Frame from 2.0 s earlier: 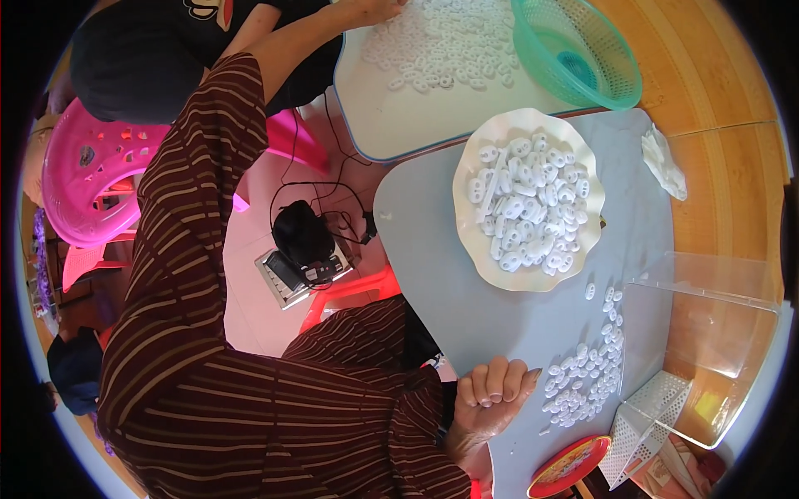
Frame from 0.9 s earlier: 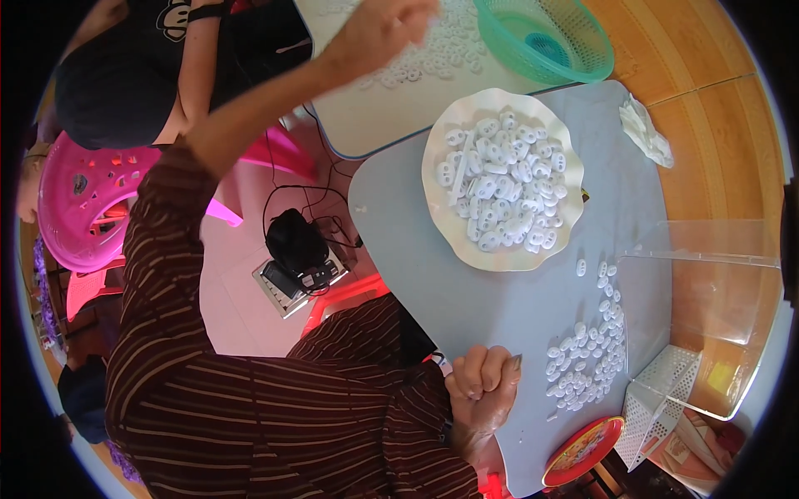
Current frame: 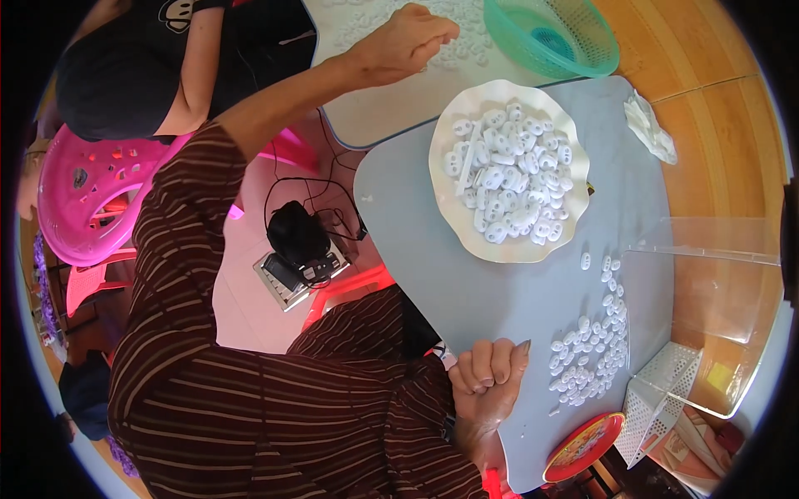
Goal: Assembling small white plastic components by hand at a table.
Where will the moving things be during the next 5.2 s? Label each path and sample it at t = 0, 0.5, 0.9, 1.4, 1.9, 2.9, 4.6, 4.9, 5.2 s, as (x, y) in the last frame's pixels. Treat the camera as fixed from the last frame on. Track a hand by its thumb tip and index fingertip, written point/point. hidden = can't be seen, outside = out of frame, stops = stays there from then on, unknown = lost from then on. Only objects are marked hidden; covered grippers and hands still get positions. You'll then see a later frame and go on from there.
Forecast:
left hand: (438, 45)/(457, 40) (438, 42)/(442, 40) (444, 13)/(453, 7) (430, 43)/(435, 37) (444, 19)/(448, 15) (444, 1)/(441, 2) (451, 11)/(446, 4) (453, 13)/(448, 4) (452, 2)/outside
right hand: (532, 341)/(501, 379) (532, 343)/(503, 381) (533, 346)/(503, 384) (533, 350)/(502, 384) (533, 351)/(502, 387) (532, 353)/(501, 387) (532, 358)/(501, 390) (534, 355)/(502, 388) (526, 349)/(495, 383)

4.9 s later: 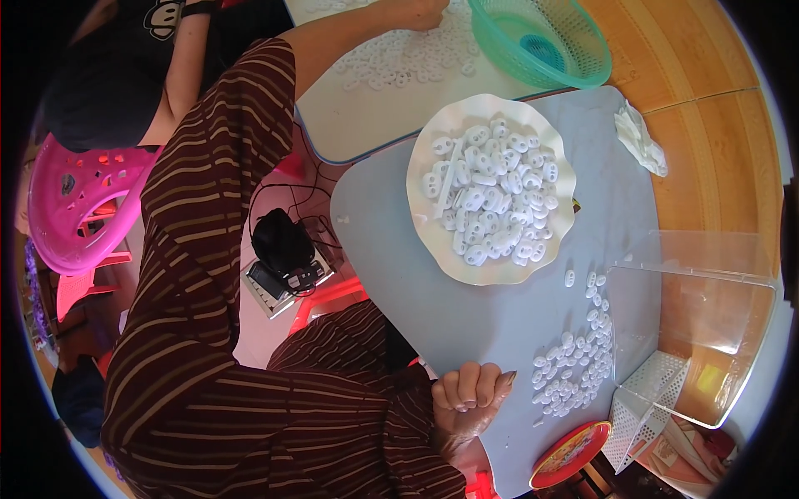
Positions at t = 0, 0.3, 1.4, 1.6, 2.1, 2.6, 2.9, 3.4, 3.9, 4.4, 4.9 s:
left hand: (432, 16)/(427, 7) (428, 6)/(438, 1) (394, 3)/outside (400, 6)/(410, 1) (412, 6)/(407, 6) (408, 1)/(402, 0) (406, 5)/(407, 6) outside outside outside (406, 15)/(397, 12)
right hand: (514, 369)/(481, 402) (505, 364)/(474, 398) (520, 364)/(494, 386) (516, 367)/(490, 389) stops

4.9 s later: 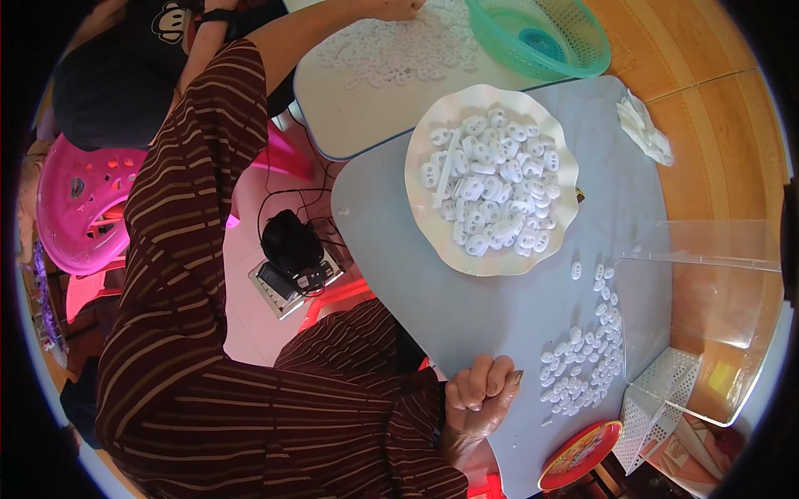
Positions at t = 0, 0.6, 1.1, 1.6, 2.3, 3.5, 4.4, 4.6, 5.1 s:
handful of small white plastic inserts: hidden hidden hidden hidden (484, 409) (539, 372) stops
left hand: (406, 14)/(398, 12) (404, 7)/(401, 9) (401, 11)/(393, 8) (410, 6)/(414, 3) outside (542, 323)/(565, 330) (514, 406)/(528, 411) (510, 420)/(522, 422) (506, 416)/(518, 419)
right hand: (521, 369)/(493, 390) (521, 370)/(491, 392) (525, 371)/(487, 392) (519, 368)/(485, 390) (513, 382)/(471, 400) (565, 353)/(570, 351) (537, 430)/(542, 430) (557, 415)/(564, 413) (557, 403)/(565, 400)

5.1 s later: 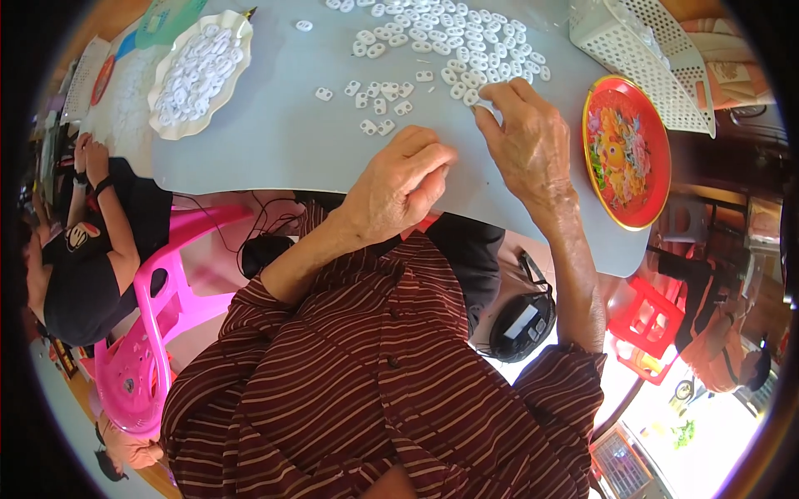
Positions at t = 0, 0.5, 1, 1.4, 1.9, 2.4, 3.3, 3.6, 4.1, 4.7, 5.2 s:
small white two-hole plastic insert: (424, 76) (421, 75) (468, 125) (503, 134) (514, 154) (515, 162) (513, 170) stops
left hand: (437, 174)/(448, 163) (440, 175)/(450, 163) (451, 111)/(462, 142) (491, 133)/(497, 136) (503, 155)/(504, 163) (507, 163)/(499, 172) (502, 170)/(500, 174) stops
right hand: (484, 111)/(490, 102) (437, 72)/(439, 72) (476, 129)/(478, 119) (509, 145)/(511, 134) (551, 146)/(548, 144) (604, 132)/(605, 125) (634, 140)/(631, 149) (619, 143)/(617, 141) (611, 149)/(613, 146) (628, 145)/(623, 136) (622, 145)/(617, 134)

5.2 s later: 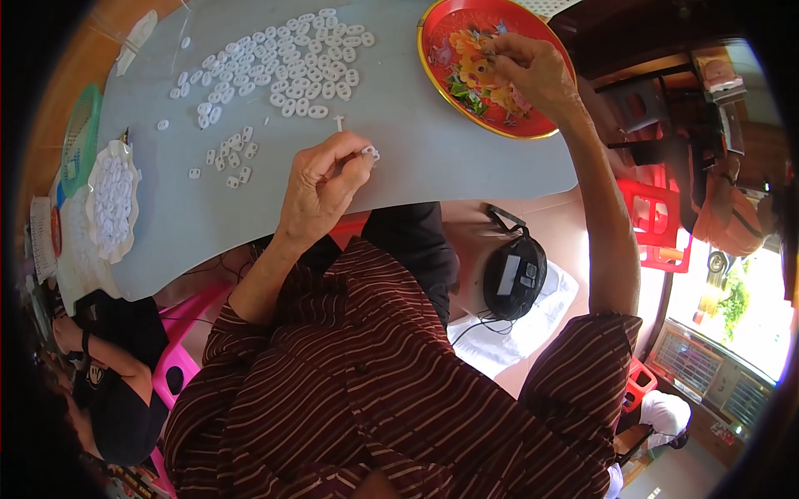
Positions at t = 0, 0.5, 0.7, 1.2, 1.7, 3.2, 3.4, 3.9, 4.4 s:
small white two-hole plastic insert: (371, 152) (371, 154) (373, 154) (373, 156) (371, 148) (342, 142) (343, 143) stops
left hand: (367, 158)/(367, 159) (367, 160)/(368, 159) (368, 160)/(367, 159) (369, 162)/(367, 161) (364, 156)/(364, 157) (338, 145)/(336, 161) (338, 147)/(336, 164) (341, 153)/(335, 168) (345, 153)/(346, 158)
right hand: (498, 59)/(489, 51) (502, 52)/(497, 52) (501, 55)/(494, 50) (505, 87)/(497, 76) (497, 82)/(498, 75) (358, 130)/(363, 103) (357, 135)/(361, 106) (352, 140)/(356, 124) (350, 136)/(356, 140)

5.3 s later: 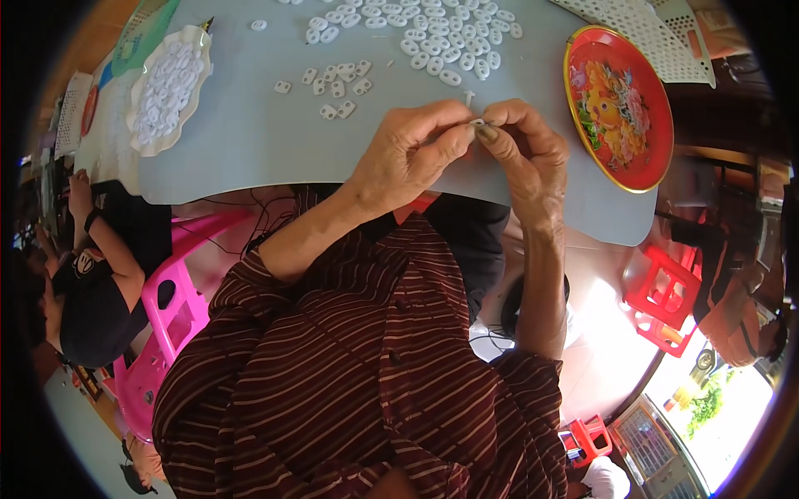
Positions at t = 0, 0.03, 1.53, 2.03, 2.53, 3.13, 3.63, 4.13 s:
small white two-hole plastic insert: (478, 124) (480, 124) (498, 121) (503, 120) (489, 124) (486, 131) (489, 130) hidden
white oval plastic shell: (451, 77) (451, 77) (493, 100) (499, 109) (491, 114) (487, 127) (490, 126) (500, 117)
left hand: (469, 132)/(469, 133) (469, 132)/(468, 130) (491, 92)/(477, 101) (496, 104)/(479, 111) (491, 99)/(472, 109) (473, 113)/(471, 123) (476, 112)/(475, 124) (493, 116)/(478, 130)
right hand: (483, 125)/(484, 121) (484, 124)/(485, 119) (487, 127)/(507, 97) (493, 126)/(504, 98) (469, 130)/(492, 101) (472, 137)/(490, 120) (478, 134)/(493, 122) (502, 124)/(503, 111)

